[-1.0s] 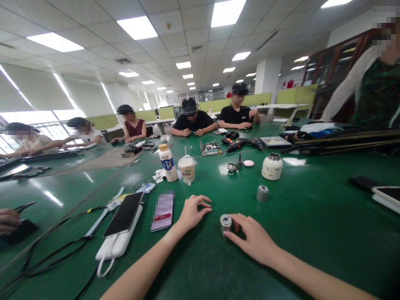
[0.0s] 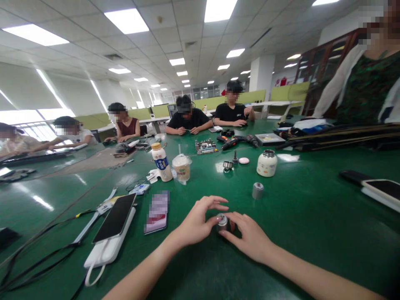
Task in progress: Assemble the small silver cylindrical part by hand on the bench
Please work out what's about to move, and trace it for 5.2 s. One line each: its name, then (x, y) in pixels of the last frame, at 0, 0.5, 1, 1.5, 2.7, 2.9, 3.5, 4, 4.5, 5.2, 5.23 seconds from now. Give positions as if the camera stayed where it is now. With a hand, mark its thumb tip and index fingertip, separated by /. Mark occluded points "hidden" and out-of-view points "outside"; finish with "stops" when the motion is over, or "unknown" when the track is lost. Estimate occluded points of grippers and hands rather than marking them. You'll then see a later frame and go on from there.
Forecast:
left hand: (221, 219)/(227, 201) (218, 208)/(216, 197) (208, 210)/(208, 199) (224, 216)/(221, 204) (211, 204)/(209, 197) (206, 209)/(206, 201) (223, 218)/(225, 207) (224, 219)/(227, 207) (208, 207)/(208, 199) (224, 219)/(225, 206) (224, 219)/(225, 207)

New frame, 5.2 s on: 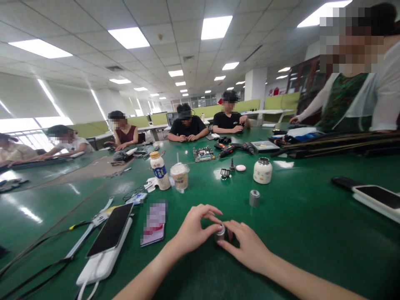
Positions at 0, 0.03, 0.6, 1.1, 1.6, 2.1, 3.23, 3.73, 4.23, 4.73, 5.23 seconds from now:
left hand: (222, 228)/(222, 215) (221, 228)/(222, 215) (221, 229)/(223, 213) (204, 216)/(204, 207) (221, 227)/(221, 213) (218, 229)/(224, 213) (222, 227)/(222, 216) (220, 228)/(225, 216) (223, 233)/(219, 209) (225, 241)/(225, 227) (225, 241)/(224, 225)

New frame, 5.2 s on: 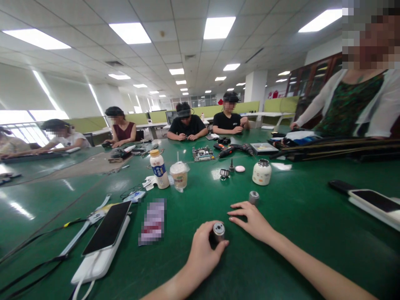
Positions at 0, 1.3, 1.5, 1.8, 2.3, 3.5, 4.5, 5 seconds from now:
right hand: (231, 218)/(228, 213) (222, 216)/(221, 209) (220, 226)/(219, 213) (225, 213)/(226, 209) (227, 216)/(227, 212) (224, 213)/(225, 206) (221, 226)/(220, 226) (224, 215)/(223, 208)

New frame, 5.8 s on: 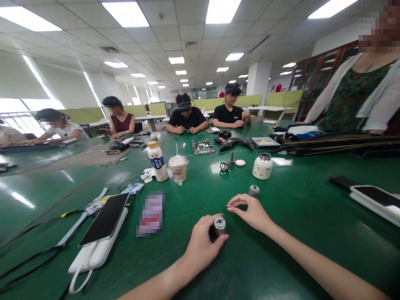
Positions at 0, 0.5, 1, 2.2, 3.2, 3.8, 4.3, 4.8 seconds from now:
tiny metal pin: (227, 207) hidden hidden hidden (219, 211) (228, 210) (218, 217) (220, 212)
left hand: (225, 236)/(225, 218) (225, 237)/(225, 227) (225, 236)/(225, 225) (225, 237)/(225, 219) (226, 237)/(226, 221) (226, 237)/(225, 218) (225, 236)/(225, 224) (226, 237)/(226, 223)
right hand: (228, 209)/(229, 206) (220, 220)/(218, 218) (220, 219)/(219, 214) (225, 207)/(230, 217) (222, 214)/(220, 210) (230, 209)/(229, 207) (222, 218)/(220, 215) (223, 213)/(222, 205)

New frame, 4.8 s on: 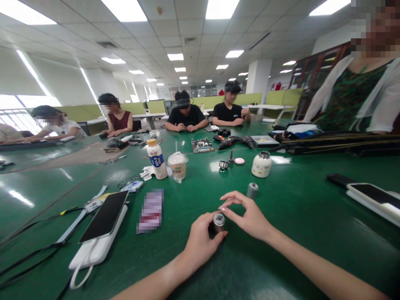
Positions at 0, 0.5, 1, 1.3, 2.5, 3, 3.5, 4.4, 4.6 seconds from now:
tiny metal pin: (219, 208) (224, 200) (223, 202) (224, 203) (227, 207) (219, 210) (220, 207) (221, 203) (228, 202)
right hand: (222, 210)/(221, 202) (227, 203)/(227, 200) (226, 205)/(225, 202) (221, 217)/(218, 217) (229, 209)/(228, 205) (222, 211)/(221, 209) (220, 216)/(217, 215) (225, 205)/(225, 202) (229, 203)/(230, 201)

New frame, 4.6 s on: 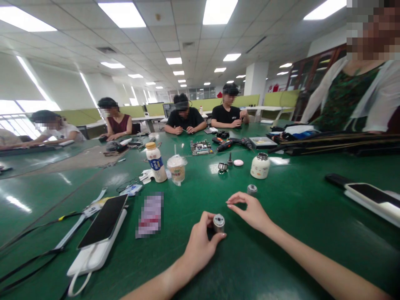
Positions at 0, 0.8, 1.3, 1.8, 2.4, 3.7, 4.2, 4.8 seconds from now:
tiny metal pin: (227, 204) (218, 215) (222, 209) (225, 203) (228, 206) (219, 213) (227, 203) (220, 212)
right hand: (229, 205)/(229, 203) (222, 217)/(220, 215) (223, 213)/(223, 207) (227, 205)/(229, 204) (230, 207)/(229, 206) (225, 217)/(221, 211) (230, 206)/(228, 204) (225, 214)/(223, 213)

